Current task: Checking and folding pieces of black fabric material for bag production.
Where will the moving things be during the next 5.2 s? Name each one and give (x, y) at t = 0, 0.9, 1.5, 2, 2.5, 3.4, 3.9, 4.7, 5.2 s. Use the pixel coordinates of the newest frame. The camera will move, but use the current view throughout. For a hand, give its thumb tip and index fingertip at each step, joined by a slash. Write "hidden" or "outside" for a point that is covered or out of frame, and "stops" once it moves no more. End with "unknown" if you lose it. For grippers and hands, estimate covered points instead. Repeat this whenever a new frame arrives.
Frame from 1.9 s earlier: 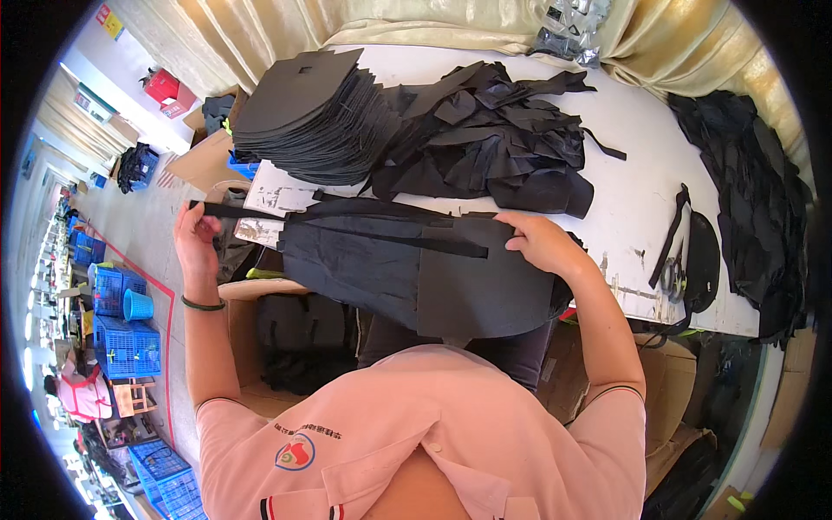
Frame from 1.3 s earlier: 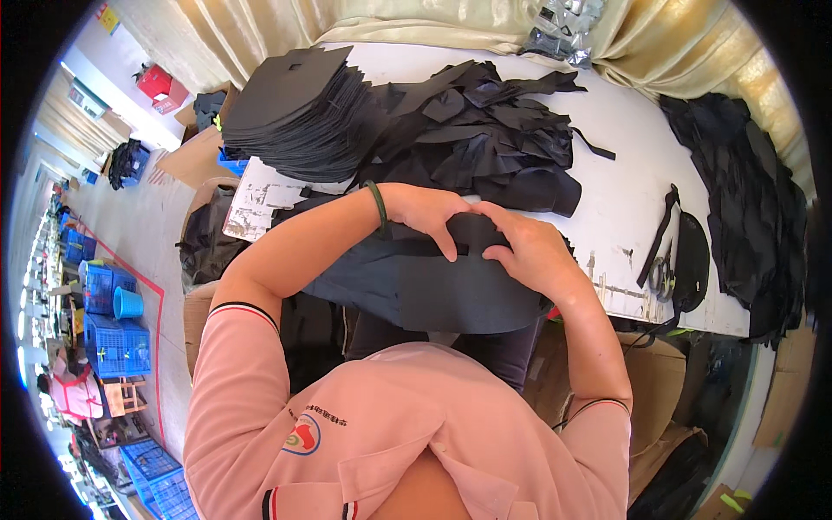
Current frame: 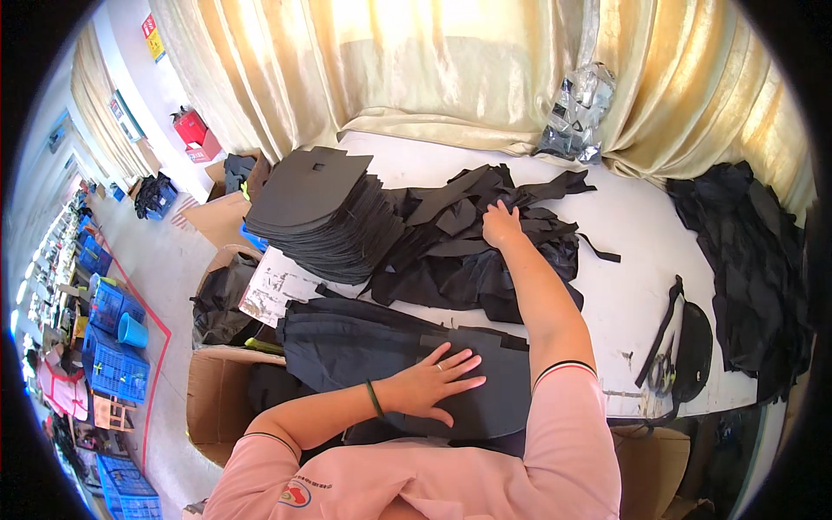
black fabric piece: (484, 221) (412, 274) (402, 248) (388, 356) (386, 367) (403, 359) (404, 364) (378, 370) (378, 370)
black webbing strap: hidden hidden hidden hidden hidden hidden hidden (397, 324) (402, 357)
left hand: (448, 424)/(483, 380) (391, 227)/(402, 218) (364, 206)/(351, 171) (291, 299)/(303, 283) (271, 341)/(255, 331) (303, 321)/(288, 314) (287, 317)/(274, 315) (341, 261)/(334, 225) (313, 223)/(309, 199)
right hand: (486, 225)/(486, 220) (432, 227)/(430, 204) (454, 223)/(451, 215) (470, 477)/(466, 464) (514, 392)/(515, 384) (504, 361)/(509, 343) (470, 431)/(445, 385) (401, 327)/(397, 317) (407, 358)/(399, 351)

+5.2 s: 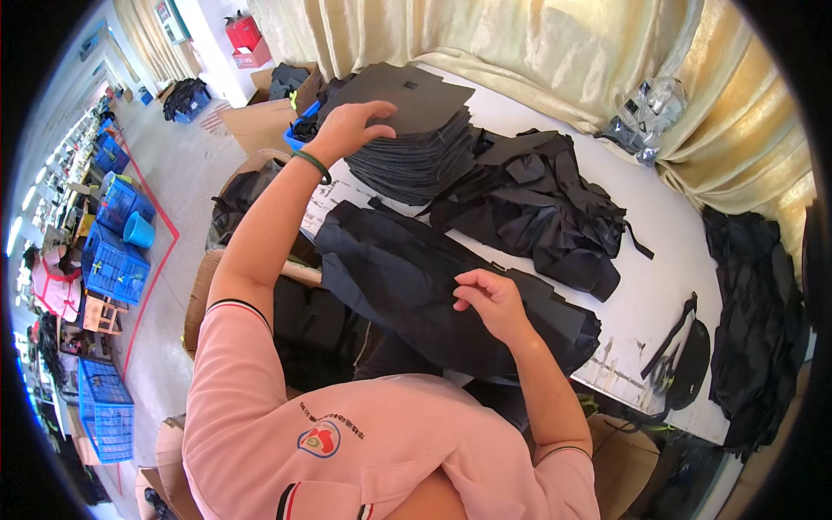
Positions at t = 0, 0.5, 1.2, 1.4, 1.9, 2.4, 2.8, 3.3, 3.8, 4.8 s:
black slotted foam panel: (400, 100) (480, 168) (470, 303) (482, 301) (491, 331) (506, 325) (509, 335) (517, 344) (520, 336) (520, 336)
black webbing strap: (458, 289) (518, 234) (494, 270) (493, 268) (383, 245) (453, 281) stops
black fabric piece: hidden hidden hidden hidden hidden hidden hidden hidden (560, 212) (554, 188)
left hand: (394, 135)/(393, 112) (372, 184)/(389, 158) (467, 269)/(480, 256) (456, 254)/(466, 247) (261, 179)/(262, 175) (495, 309)/(522, 288) (496, 318)/(529, 300) (498, 339)/(538, 299) (470, 375)/(516, 344) (563, 165)/(559, 150)
right hand: (462, 291)/(455, 282) (507, 238)/(511, 243) (511, 281)/(491, 261) (498, 299)/(485, 274) (525, 325)/(537, 298) (537, 316)/(544, 287) (545, 318)/(550, 296) (551, 315)/(561, 288) (578, 221)/(583, 200) (606, 178)/(612, 146)

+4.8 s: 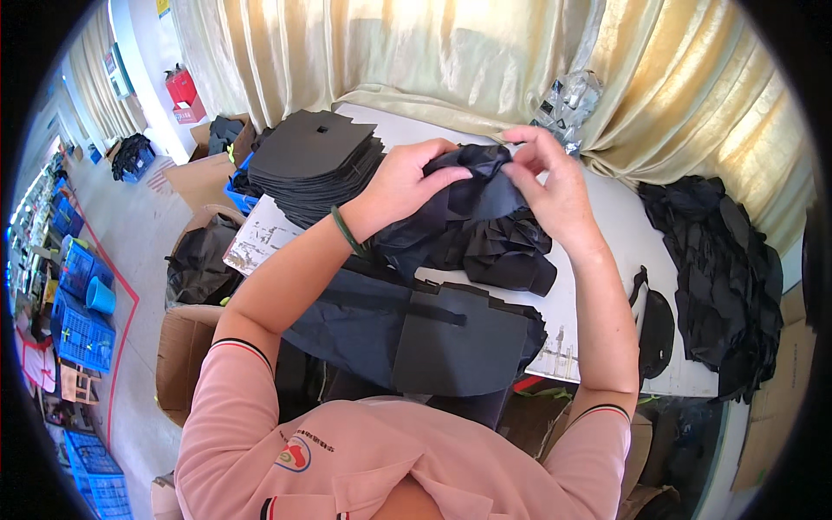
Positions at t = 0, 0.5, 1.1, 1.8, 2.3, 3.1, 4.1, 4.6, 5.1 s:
black fabric piece: (458, 198) (458, 218) (456, 201) (357, 368) (390, 326) (422, 331) (394, 328) stops
black webbing strap: hidden hidden hidden hidden hidden (273, 254) (392, 287) (389, 283) (371, 290)
left hand: (464, 174)/(459, 162) (479, 197)/(482, 178) (403, 186)/(412, 153) (234, 291)/(243, 284) (291, 290)/(276, 283) (258, 232)/(258, 234) (298, 189)/(310, 148) (286, 183)/(300, 151) (286, 180)/(299, 153)
right hand: (504, 177)/(505, 147) (470, 175)/(501, 148) (524, 196)/(517, 166) (503, 429)/(492, 408) (515, 329)/(516, 307) (421, 366)/(421, 313) (393, 298)/(387, 290) (382, 292)/(384, 292) (374, 299)/(375, 295)

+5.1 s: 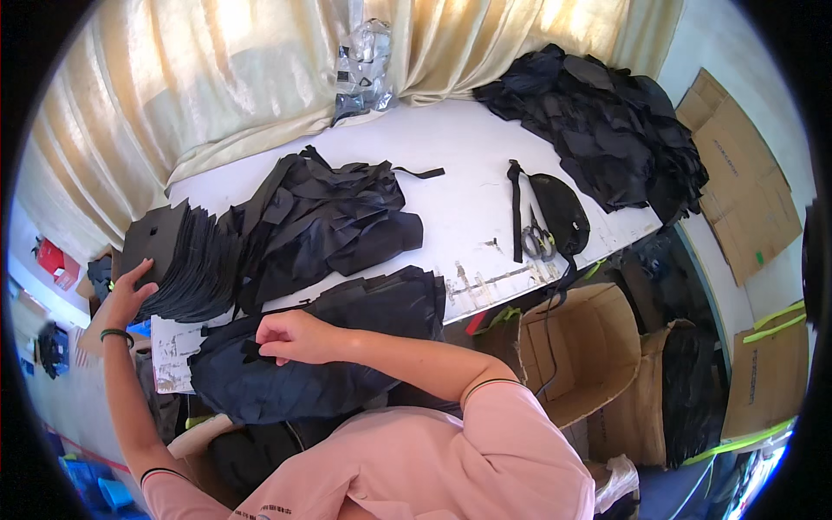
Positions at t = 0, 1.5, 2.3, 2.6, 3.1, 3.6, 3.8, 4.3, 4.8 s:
black slotted foam panel: (151, 247) (249, 326) (285, 362) (356, 342) (349, 347) (354, 348) (358, 349) (366, 337) (366, 337)
black webbing strap: (251, 348) (197, 310) (200, 347) (233, 354) (246, 350) stops
black fabric piece: hidden hidden hidden hidden hidden hidden hidden (349, 231) (332, 210)
left hand: (152, 294)/(149, 264) (225, 395)/(215, 339) (137, 344)/(137, 341) (120, 374)/(122, 375) (331, 331)/(342, 301) (338, 341)/(361, 310) (344, 336)/(361, 307) (364, 411)/(383, 356) (333, 353)/(332, 321)
right hand: (263, 353)/(263, 348) (255, 292)/(251, 286) (314, 328)/(290, 304) (375, 315)/(356, 287) (369, 322)/(349, 292) (374, 317)/(358, 291) (376, 317)/(361, 290) (376, 243)/(373, 219) (347, 182)/(350, 175)

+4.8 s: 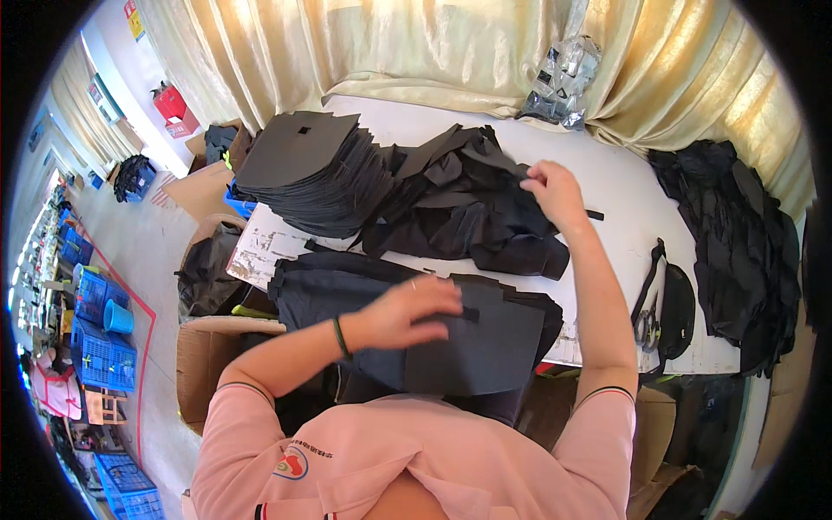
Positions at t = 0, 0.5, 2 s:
black fabric piece: (501, 201) (464, 206) (351, 360)
left hand: (440, 335)/(459, 307) (468, 175)/(461, 157) (242, 293)/(247, 276)
right hand: (527, 185)/(532, 179) (519, 144)/(519, 137) (471, 446)/(475, 422)

